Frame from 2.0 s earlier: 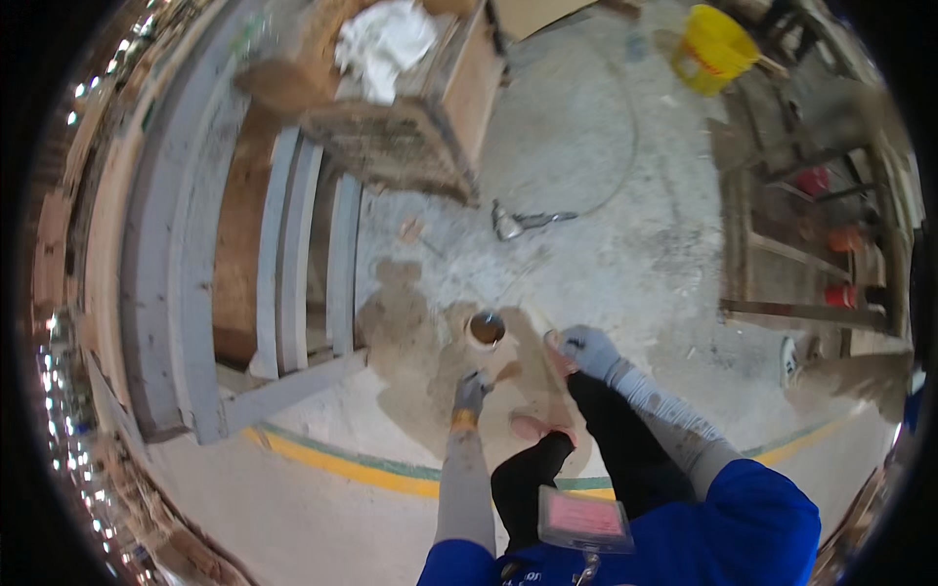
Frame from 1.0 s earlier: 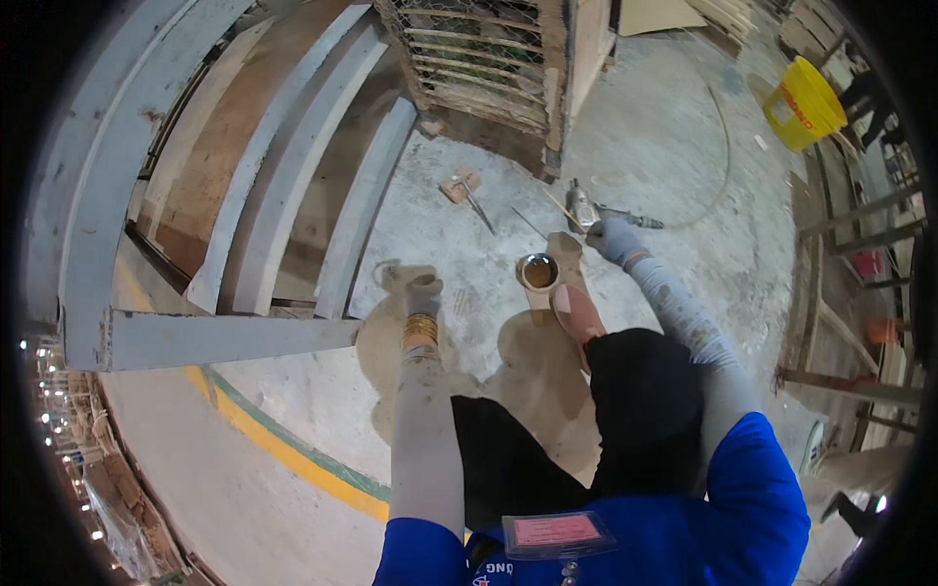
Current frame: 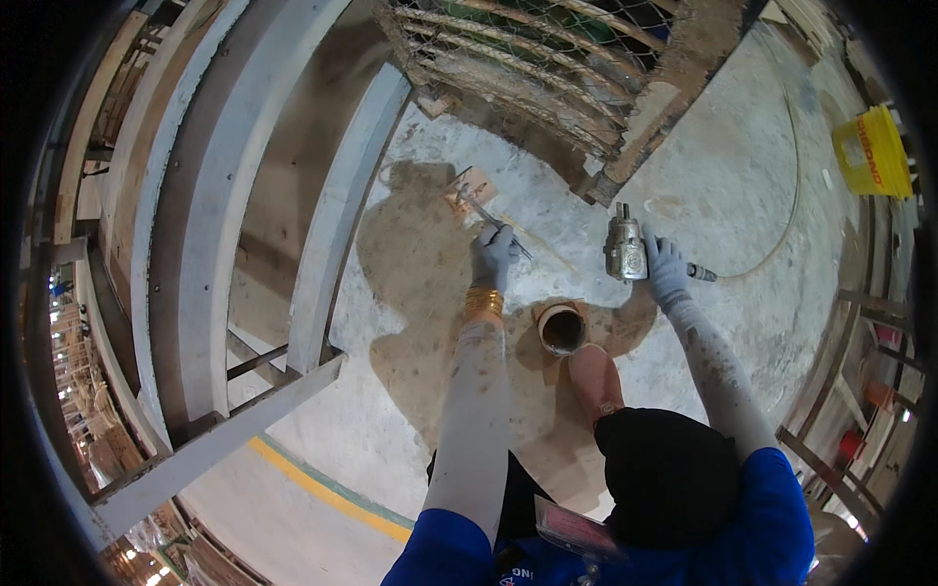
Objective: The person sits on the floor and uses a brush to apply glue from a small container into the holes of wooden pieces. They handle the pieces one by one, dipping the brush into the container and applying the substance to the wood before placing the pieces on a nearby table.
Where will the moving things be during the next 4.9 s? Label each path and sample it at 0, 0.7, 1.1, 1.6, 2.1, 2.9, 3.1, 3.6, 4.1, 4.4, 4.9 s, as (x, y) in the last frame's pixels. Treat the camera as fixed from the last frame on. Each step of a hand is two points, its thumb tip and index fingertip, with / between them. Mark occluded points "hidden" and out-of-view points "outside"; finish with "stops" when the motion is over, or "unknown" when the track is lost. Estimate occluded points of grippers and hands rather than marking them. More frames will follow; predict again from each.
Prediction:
silver pneumatic drill: (627, 252) (661, 346) (684, 386) (623, 380) (559, 377) (572, 379) (577, 381) (558, 363) (566, 352) (573, 357) (591, 370)
metal mixing rod: (494, 224) (509, 300) (549, 325) (552, 356) hidden hidden hidden hidden hidden hidden hidden
left hand: (508, 226)/(513, 229) (529, 296)/(535, 292) (564, 313)/(578, 308) (581, 329)/(583, 327) (549, 341)/(548, 330) (565, 331)/(561, 330) (570, 327)/(567, 322) (566, 313)/(564, 299) (563, 308)/(560, 295) (566, 309)/(562, 302) (592, 324)/(587, 316)
right hand: (649, 268)/(650, 225) (646, 387)/(645, 370) (662, 426)/(665, 401) (621, 420)/(625, 386) (547, 406)/(547, 392) (564, 413)/(563, 396) (563, 412)/(565, 396) (553, 393)/(558, 379) (551, 384)/(557, 374) (552, 395)/(555, 384) (571, 399)/(591, 398)

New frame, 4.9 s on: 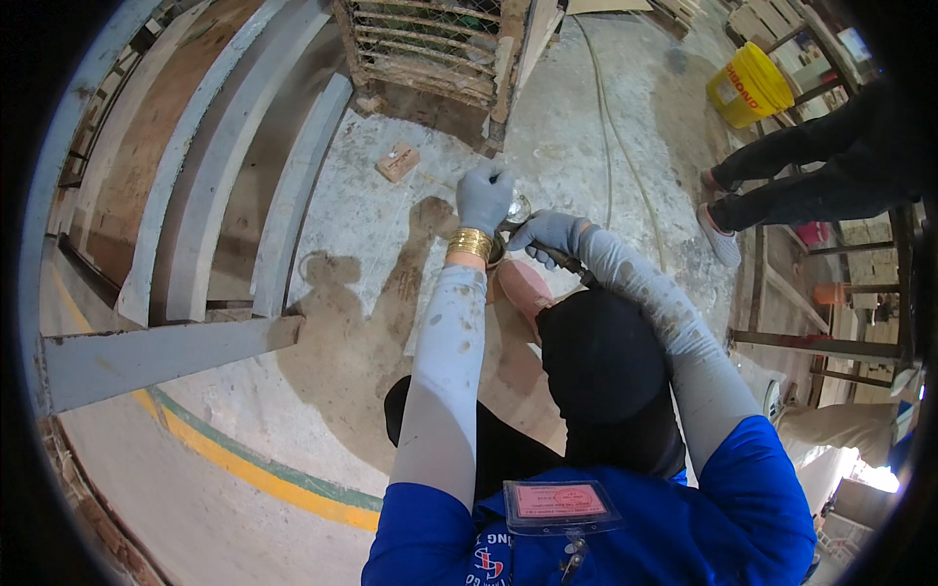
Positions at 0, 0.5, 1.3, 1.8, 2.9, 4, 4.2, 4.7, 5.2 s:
left hand: (509, 171)/(505, 174) (513, 178)/(509, 180) (515, 183)/(508, 187) (487, 180)/(482, 180) (416, 283)/(410, 283) stops
right hand: (508, 247)/(526, 251) (513, 253)/(525, 257) (520, 259)/(526, 261) (512, 261)/(521, 260) (520, 258)/(531, 258) stops

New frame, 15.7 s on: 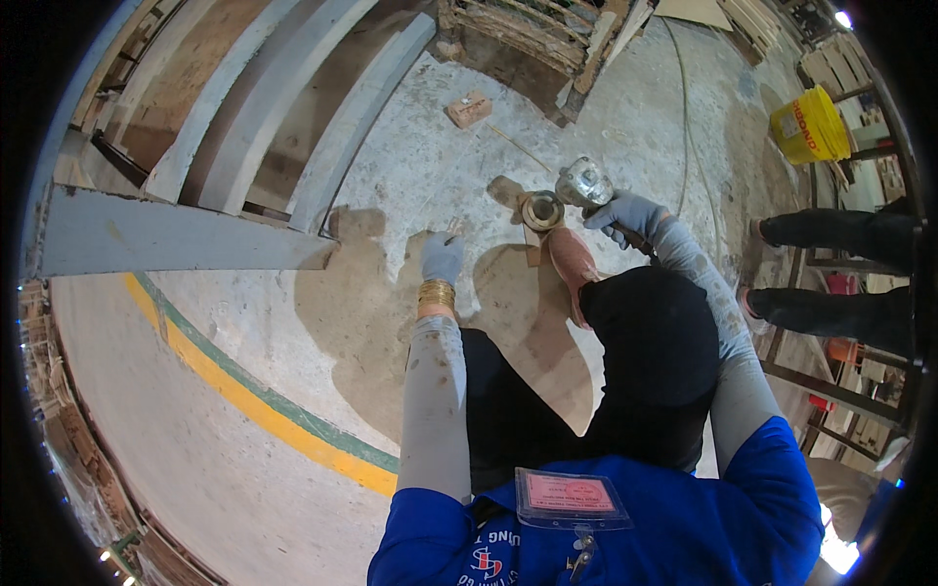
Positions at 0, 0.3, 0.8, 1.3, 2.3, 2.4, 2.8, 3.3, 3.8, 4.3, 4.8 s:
silver pneumatic drill: (585, 185) (588, 186) (588, 188) (593, 188) (559, 190) (568, 192) (571, 193) (579, 200) (584, 190) stops
left hand: (460, 235)/(455, 237) (462, 235)/(456, 235) (463, 235)/(458, 237) (467, 237)/(458, 242) (452, 240)/(442, 250) (455, 242)/(444, 252) (466, 234)/(447, 249) (459, 259)/(448, 267) (458, 247)/(452, 250) (458, 249)/(453, 252) (455, 246)/(448, 245)
right hand: (587, 222)/(596, 225) (590, 224)/(600, 229) (592, 227)/(605, 230) (590, 231)/(596, 231) (566, 233)/(563, 230) (570, 235)/(569, 230) (572, 230)/(583, 231) (583, 239)/(583, 238) (586, 229)/(597, 231) stops

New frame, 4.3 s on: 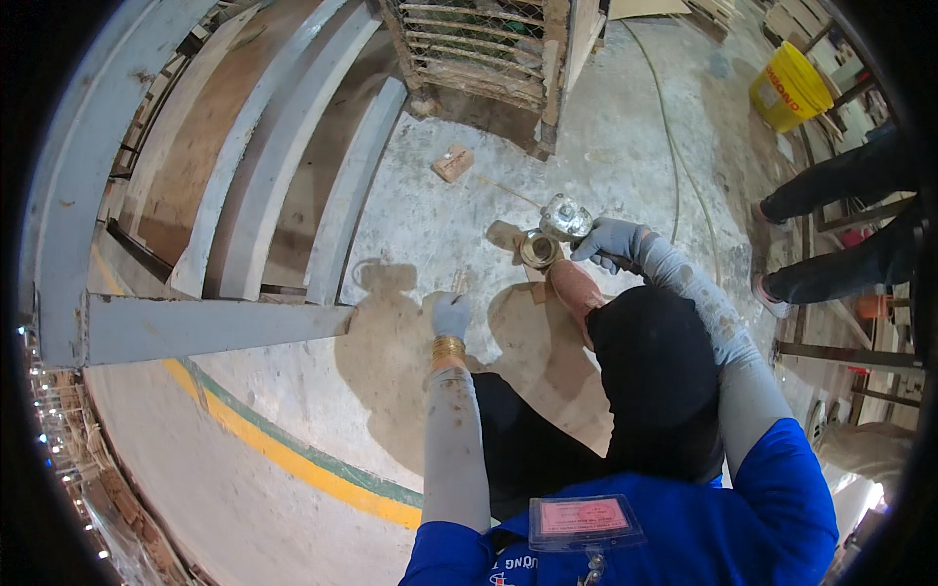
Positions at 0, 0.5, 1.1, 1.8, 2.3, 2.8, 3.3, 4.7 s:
silver pneumatic drill: (566, 220) (565, 218) (564, 217) (562, 220) (560, 218) (568, 221) (559, 220) (557, 246)
right hand: (577, 256)/(590, 256) (578, 257)/(591, 257) (574, 254)/(589, 254) (576, 260)/(588, 258) (572, 254)/(582, 255) (581, 260)/(587, 259) (574, 259)/(582, 258) (579, 268)/(583, 280)

